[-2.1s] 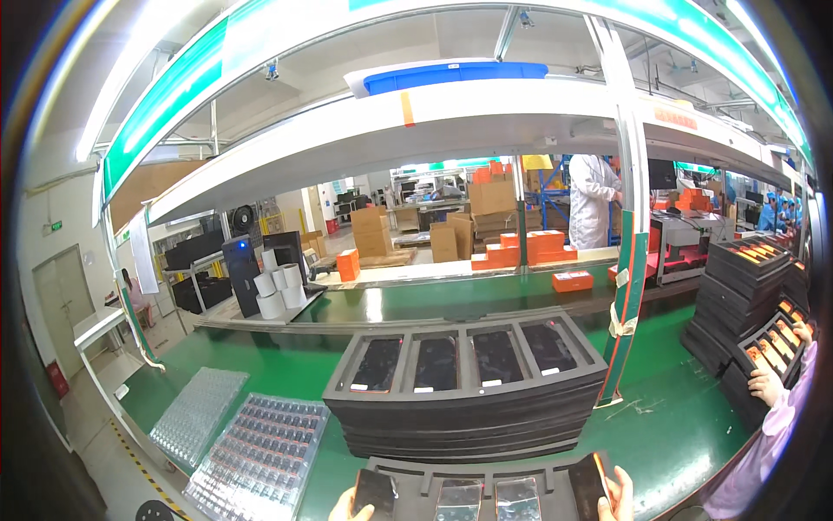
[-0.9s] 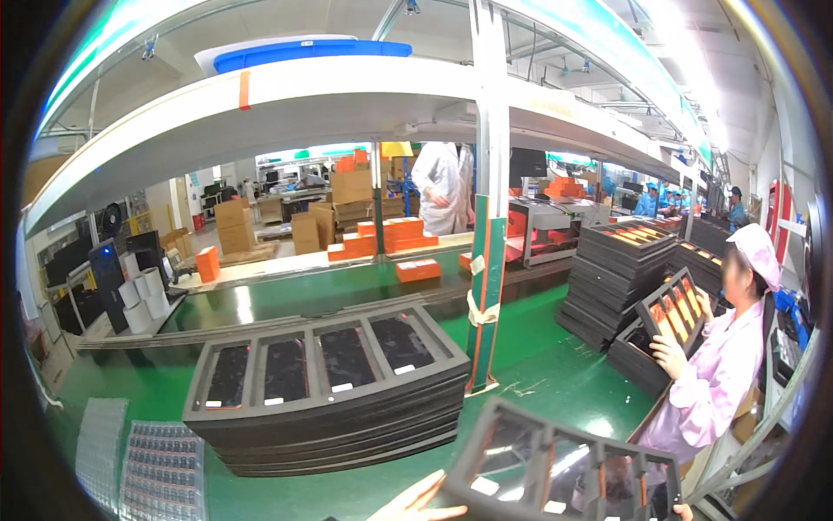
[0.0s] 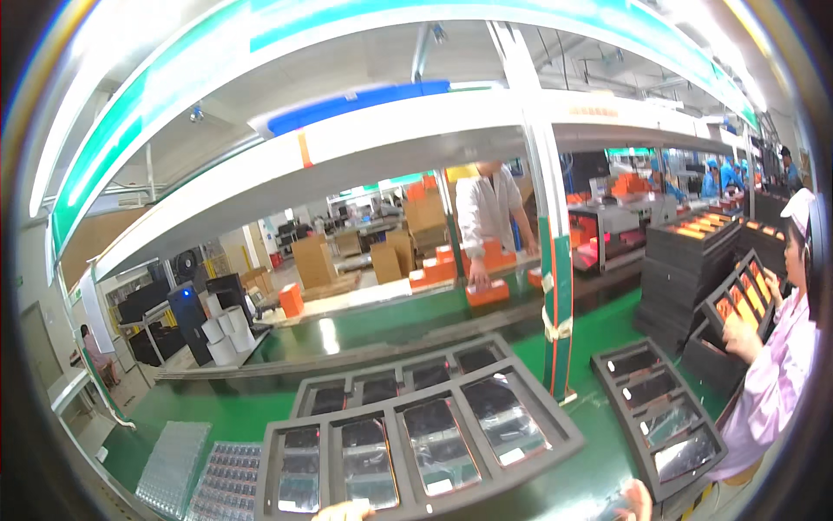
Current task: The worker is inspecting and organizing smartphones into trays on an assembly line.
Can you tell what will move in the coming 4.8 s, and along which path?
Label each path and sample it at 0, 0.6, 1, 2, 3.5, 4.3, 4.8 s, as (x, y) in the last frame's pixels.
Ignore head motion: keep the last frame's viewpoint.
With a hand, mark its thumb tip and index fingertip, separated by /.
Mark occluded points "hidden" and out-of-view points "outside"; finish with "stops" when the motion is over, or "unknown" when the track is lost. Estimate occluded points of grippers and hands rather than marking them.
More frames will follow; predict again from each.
black foam tray: (406, 449) outside stops
bunch of orange-edged smartphones: (406, 449) outside outside outside (446, 519) (486, 507) outside
left hand: (377, 517)/(369, 511) outside outside outside/(347, 513) outside/(404, 507) outside/(472, 492) outside/(442, 518)
right hand: (629, 512)/(647, 483) (589, 520)/(607, 483) (542, 517)/(551, 481) outside/(506, 497) outside/(491, 494) (547, 501)/(542, 477) (511, 511)/(512, 487)

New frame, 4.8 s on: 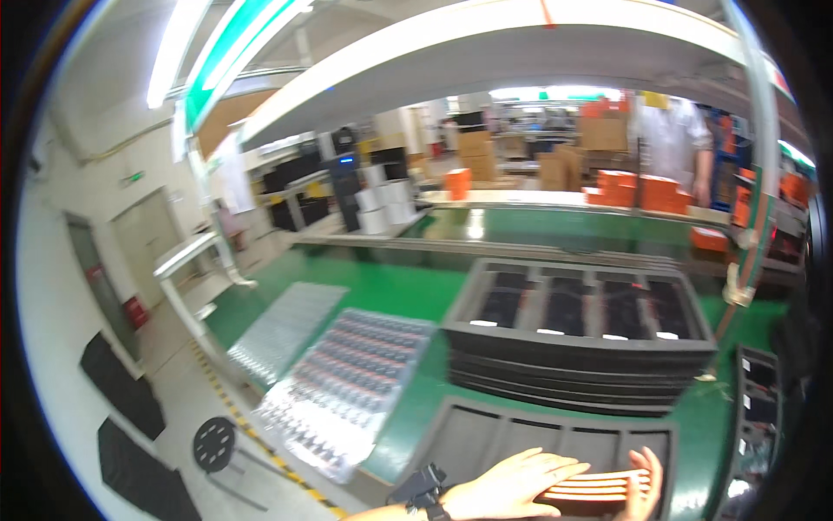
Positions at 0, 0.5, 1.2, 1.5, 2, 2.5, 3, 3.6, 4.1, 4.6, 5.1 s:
bunch of orange-edged smartphones: (592, 487) (594, 482) (595, 483) (597, 484) (595, 485) (594, 485) (596, 484) (595, 484) (595, 484) (615, 477) (620, 460)
left hand: (560, 498)/(583, 459) (313, 387)/(308, 386) (312, 380)/(307, 382) (316, 382)/(310, 382) (307, 377)/(302, 377) (296, 374)/(291, 374) (304, 373)/(296, 372) (301, 374)/(296, 374) (303, 359)/(300, 358) (597, 477)/(608, 465) (617, 458)/(622, 447)
right hand: (635, 475)/(644, 450) (639, 471)/(642, 455) (640, 472)/(642, 458) (641, 472)/(642, 458) (641, 472)/(642, 459) (643, 472)/(644, 458) (643, 472)/(644, 458) (639, 473)/(640, 460) (634, 477)/(637, 465) (636, 468)/(639, 455) (632, 461)/(640, 434)

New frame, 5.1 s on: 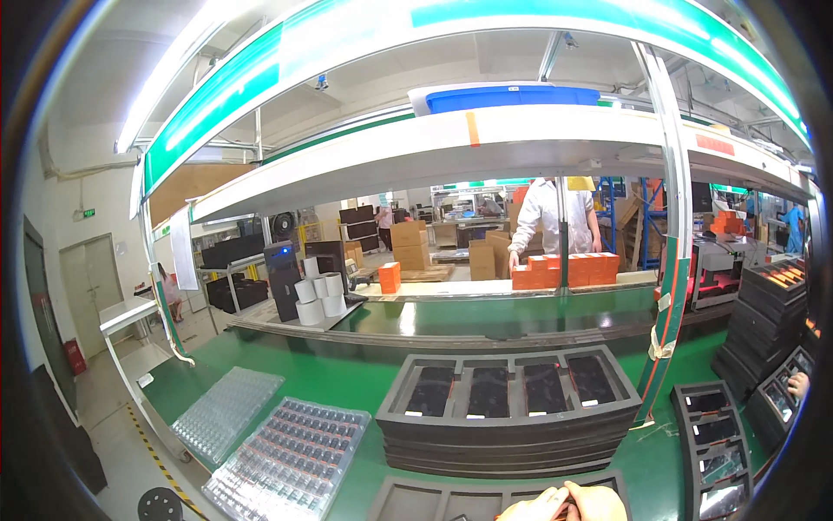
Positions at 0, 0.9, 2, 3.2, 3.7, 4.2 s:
bunch of orange-edged smartphones: (562, 511) (558, 519) outside stops
right hand: (573, 509)/(573, 486) (579, 513)/(570, 505) (589, 515)/(591, 503) (589, 520)/(587, 517) (579, 520)/(579, 514) (574, 517)/(579, 498)

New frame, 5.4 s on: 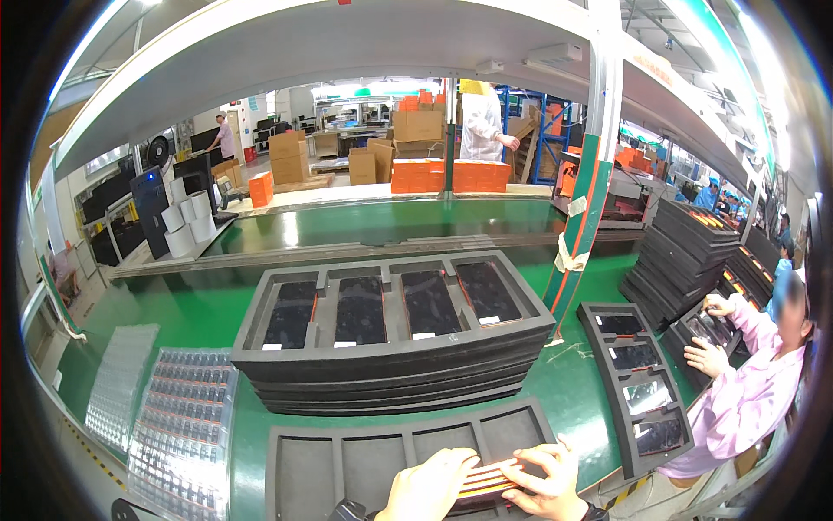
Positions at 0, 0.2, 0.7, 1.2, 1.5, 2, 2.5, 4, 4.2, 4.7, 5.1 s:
bunch of orange-edged smartphones: (488, 481) (491, 481) (476, 483) (480, 485) (490, 481) (490, 481) (488, 478) (496, 481) (490, 479) (441, 452) (423, 467)
left hand: (470, 467)/(472, 457) (470, 465)/(471, 456) (473, 467)/(472, 456) (477, 469)/(470, 461) (478, 469)/(471, 462) (480, 471)/(473, 465) (477, 470)/(474, 462) (479, 478)/(481, 462) (475, 511)/(474, 472) (448, 483)/(434, 463) (397, 490)/(401, 484)
right hand: (504, 491)/(508, 471) (516, 489)/(516, 464) (495, 465)/(486, 438) (505, 468)/(496, 453) (526, 466)/(526, 457) (516, 479)/(519, 473) (508, 494)/(513, 468) (499, 501)/(516, 484) (497, 497)/(517, 484) (478, 496)/(492, 454) (447, 501)/(449, 475)

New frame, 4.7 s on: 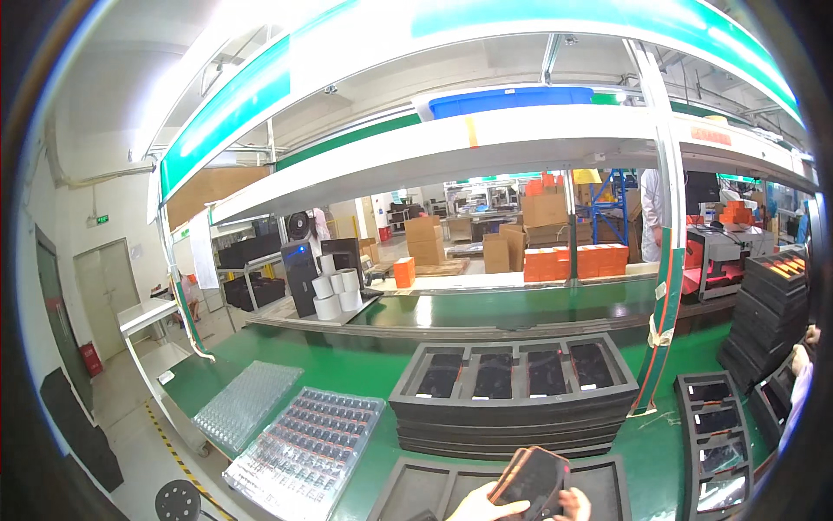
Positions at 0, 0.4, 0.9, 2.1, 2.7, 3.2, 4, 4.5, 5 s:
black foam tray: (501, 495) (501, 495) (501, 495) (501, 495) (514, 500) (574, 511) (730, 423) (723, 433) (723, 433)
black foam tray: (518, 374) (518, 374) (518, 374) (518, 374) (518, 374) (518, 374) (518, 374) (518, 374) (517, 413)
bunch of orange-edged smartphones: (531, 483) (514, 497) (512, 496) (516, 500) (507, 508) (580, 508) (730, 422) (724, 430) (724, 430)
bunch of orange-edged smartphones: (518, 374) (518, 374) (518, 374) (518, 374) (518, 374) (518, 374) (518, 374) (518, 374) (517, 413)
left hand: (529, 507)/(523, 493) (486, 513)/(491, 510) (491, 519)/(487, 510) (421, 501)/(417, 496) (394, 500)/(383, 490) (404, 484)/(424, 490) (447, 518)/(464, 512) (486, 436)/(486, 415) (489, 465)/(496, 453)
right hand: outside/(570, 491) outside/(532, 508) outside/(530, 516) (604, 516)/(626, 489) outside/(614, 500) outside unknown

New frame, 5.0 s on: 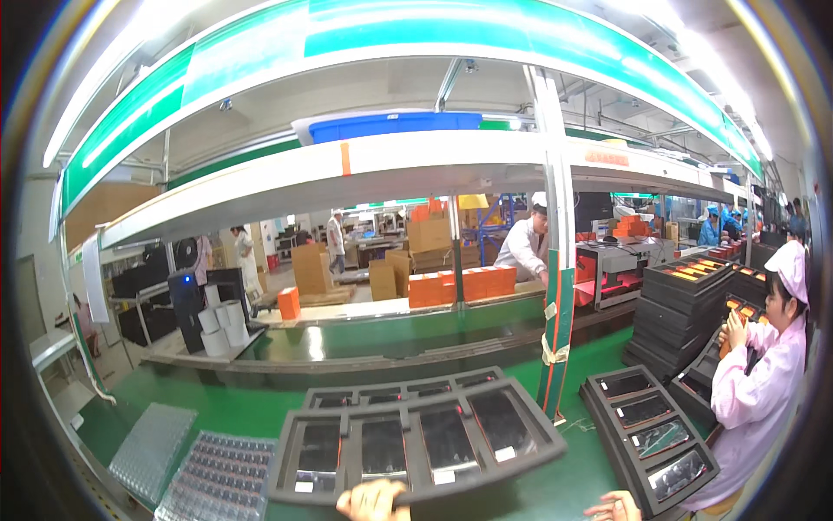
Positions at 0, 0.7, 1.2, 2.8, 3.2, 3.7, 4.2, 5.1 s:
black foam tray: (414, 445) (472, 502) outside outside stops
bunch of orange-edged smartphones: (414, 445) (496, 506) outside outside outside (457, 498) outside outside
left hand: (397, 500)/(401, 488) outside outside outside outside/(403, 518) outside/(432, 490) outside (264, 510)/(255, 509)
right hand: (619, 502)/(605, 497) (558, 510)/(561, 490) outside/(545, 505) outside/(481, 515) outside/(469, 509) (500, 512)/(496, 500) outside/(471, 510) outside

